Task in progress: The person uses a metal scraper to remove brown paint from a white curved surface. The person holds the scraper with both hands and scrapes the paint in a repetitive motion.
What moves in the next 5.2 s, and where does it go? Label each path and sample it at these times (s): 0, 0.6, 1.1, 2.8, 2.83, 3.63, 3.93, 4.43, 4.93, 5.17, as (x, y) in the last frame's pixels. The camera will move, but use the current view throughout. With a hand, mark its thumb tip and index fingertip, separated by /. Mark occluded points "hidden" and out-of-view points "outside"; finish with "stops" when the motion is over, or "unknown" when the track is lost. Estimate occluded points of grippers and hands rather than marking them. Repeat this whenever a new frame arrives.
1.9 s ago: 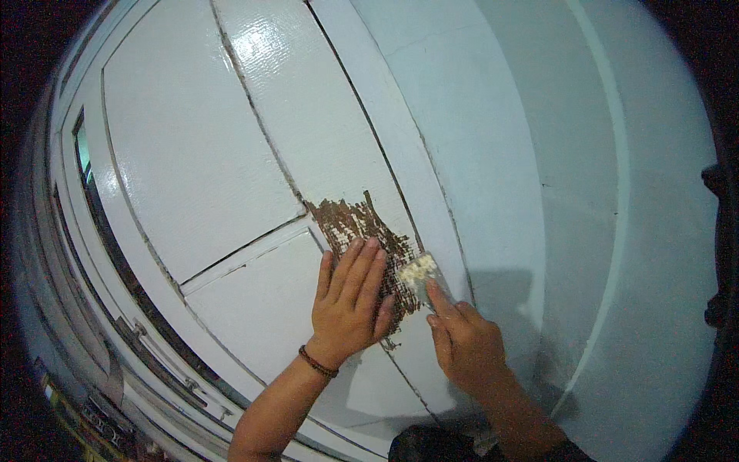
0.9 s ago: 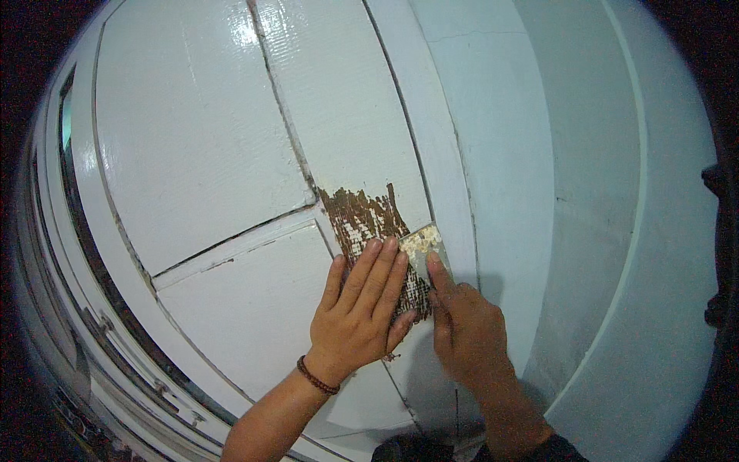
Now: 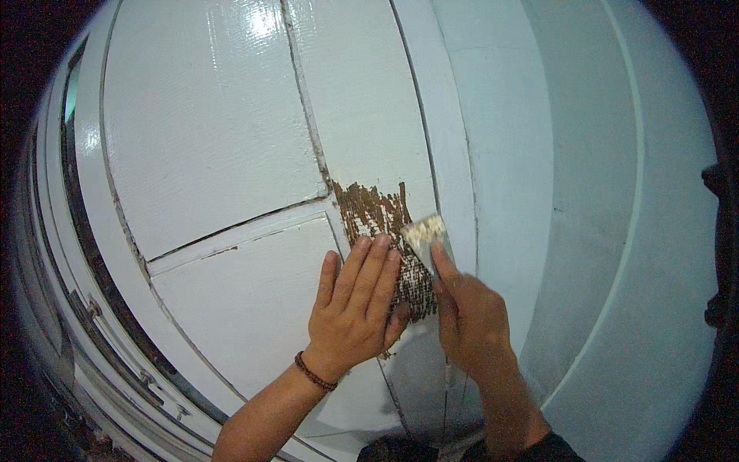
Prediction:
metal scraper with yellow wooden handle: (440, 270) (437, 313) (431, 288) (425, 281) (424, 279) (421, 275) (419, 273) (419, 280) (416, 272) (414, 262)
left hand: (401, 303)/(392, 252) (403, 310)/(403, 268) (409, 303)/(412, 255) (401, 271)/(407, 247) (401, 272)/(407, 247) (396, 262)/(404, 236) (394, 260)/(401, 235) (396, 264)/(399, 240) (394, 257)/(404, 230) (392, 251)/(395, 224)
right hand: (439, 290)/(437, 246) (433, 330)/(432, 288) (431, 310)/(426, 264) (424, 306)/(420, 250) (423, 306)/(420, 251) (418, 294)/(417, 244) (420, 285)/(415, 242) (418, 289)/(417, 248) (412, 280)/(413, 237) (414, 278)/(412, 233)

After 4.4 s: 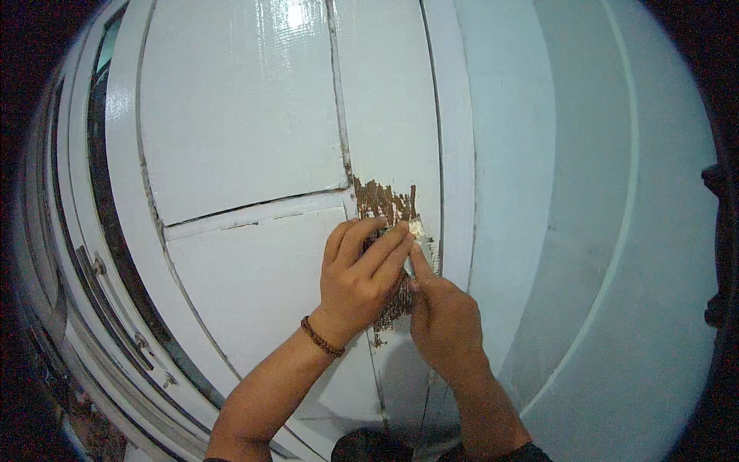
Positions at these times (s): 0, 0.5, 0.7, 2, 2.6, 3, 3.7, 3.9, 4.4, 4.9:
metal scraper with yellow wooden handle: (418, 275) (416, 267) (415, 258) (412, 251) (419, 309) (418, 283) (406, 287) stops
left hand: (399, 258)/(404, 236) (397, 252)/(410, 228) (396, 246)/(403, 222) (391, 237)/(406, 209) (405, 256)/(401, 248) (380, 255)/(402, 219) (390, 255)/(407, 223) (391, 248)/(406, 218) stops
right hand: (416, 284)/(419, 247) (412, 274)/(417, 236) (413, 272)/(417, 233) (410, 261)/(417, 221) (414, 319)/(417, 275) (411, 307)/(418, 257) (404, 273)/(393, 284) (394, 284)/(389, 276) (387, 299)/(387, 275) (381, 313)/(388, 273)

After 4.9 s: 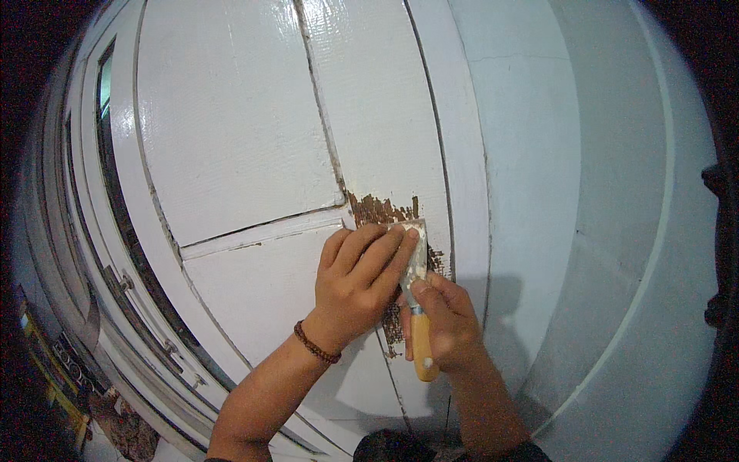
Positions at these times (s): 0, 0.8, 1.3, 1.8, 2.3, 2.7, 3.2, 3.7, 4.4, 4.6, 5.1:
metal scraper with yellow wooden handle: (415, 299) (421, 281) (418, 296) (423, 270) (427, 298) (429, 301) (445, 333) (455, 305) (440, 298) (440, 301) (436, 292)
left hand: (398, 267)/(417, 231) (397, 250)/(413, 213) (401, 258)/(418, 227) (401, 236)/(417, 201) (405, 266)/(422, 236) (411, 268)/(429, 236) (403, 239)/(400, 183) (400, 279)/(413, 247) (403, 295)/(420, 277) stops
right hand: (396, 324)/(404, 282) (420, 268)/(408, 284) (415, 271)/(406, 292) (421, 247)/(411, 267) (425, 278)/(416, 296) (424, 278)/(415, 293) (445, 324)/(435, 335) (455, 320)/(452, 280) (434, 314)/(446, 270) (434, 318)/(443, 274) (427, 313)/(437, 261)

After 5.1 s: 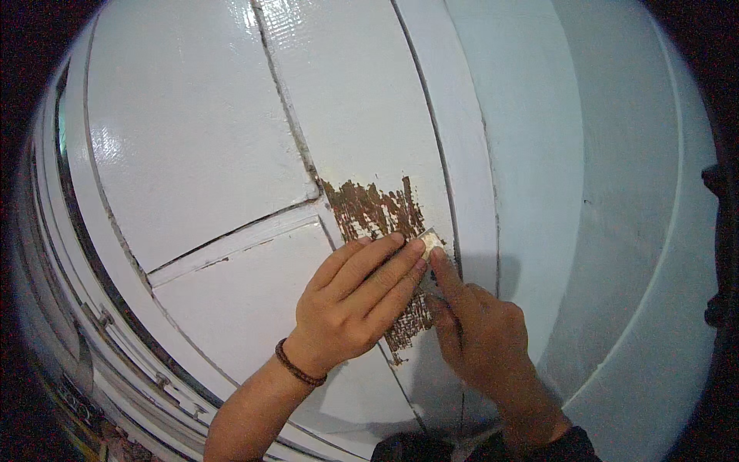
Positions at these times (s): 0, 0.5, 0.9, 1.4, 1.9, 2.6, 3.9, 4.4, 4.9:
metal scraper with yellow wooden handle: (440, 288) (443, 293) (447, 294) (451, 290) (448, 276) (461, 357) (443, 327) stops
left hand: (404, 290)/(416, 267) (405, 292)/(414, 268) (407, 295)/(420, 268) (407, 298)/(422, 265) (408, 294)/(428, 261) (415, 275)/(405, 214) (453, 378)/(452, 356) stops
right hand: (432, 311)/(436, 251) (432, 308)/(439, 247) (447, 310)/(449, 257) (453, 304)/(452, 251) (453, 298)/(450, 246) (459, 369)/(462, 332) (436, 309)/(427, 307) stops

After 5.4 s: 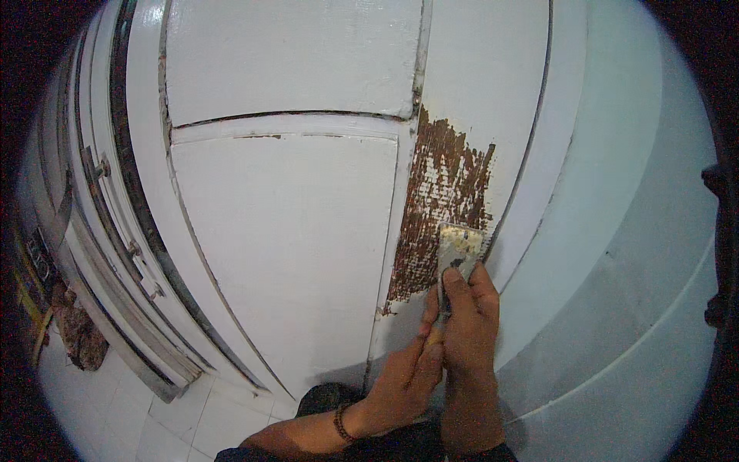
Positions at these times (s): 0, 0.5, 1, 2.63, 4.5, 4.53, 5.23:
metal scraper with yellow wooden handle: (448, 289) (450, 285) (452, 285) (455, 282) (450, 276) (451, 274) (452, 270)
left hand: (438, 346)/(442, 337) (440, 345)/(438, 323) (440, 341)/(440, 319) (442, 339)/(444, 322) (437, 339)/(439, 323) (438, 338)/(440, 321) (443, 324)/(445, 309)
right hand: (451, 264)/(442, 265) (452, 264)/(445, 271) (454, 262)/(446, 267) (454, 262)/(445, 265) (453, 255)/(443, 268) (454, 253)/(444, 267) (456, 241)/(448, 249)

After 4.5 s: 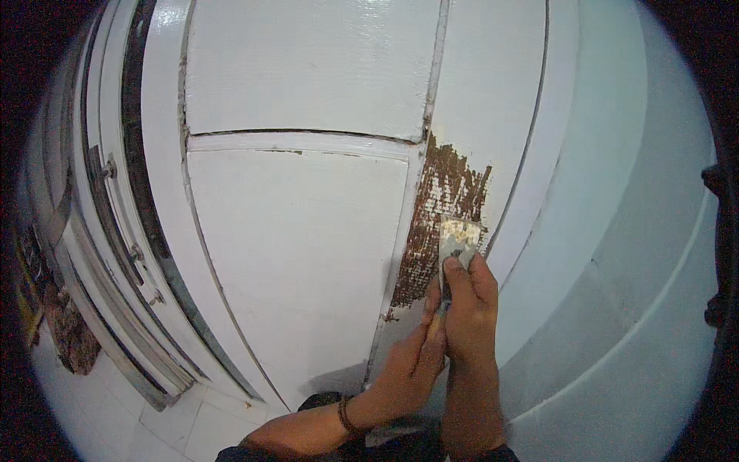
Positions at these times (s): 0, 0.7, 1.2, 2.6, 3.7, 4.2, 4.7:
metal scraper with yellow wooden handle: (449, 280) (451, 275) (452, 268) (445, 260) (450, 246) (423, 412) (401, 435)
left hand: (438, 338)/(438, 324) (443, 324)/(444, 313) (443, 325)/(445, 337) (438, 314)/(436, 295) (437, 309)/(441, 318) (405, 424)/(400, 414) unknown
right hand: (452, 260)/(443, 273) (454, 249)/(447, 257) (454, 245)/(443, 254) (446, 238)/(435, 244) (454, 229)/(443, 243) (420, 395)/(417, 391) (395, 424)/(395, 419)

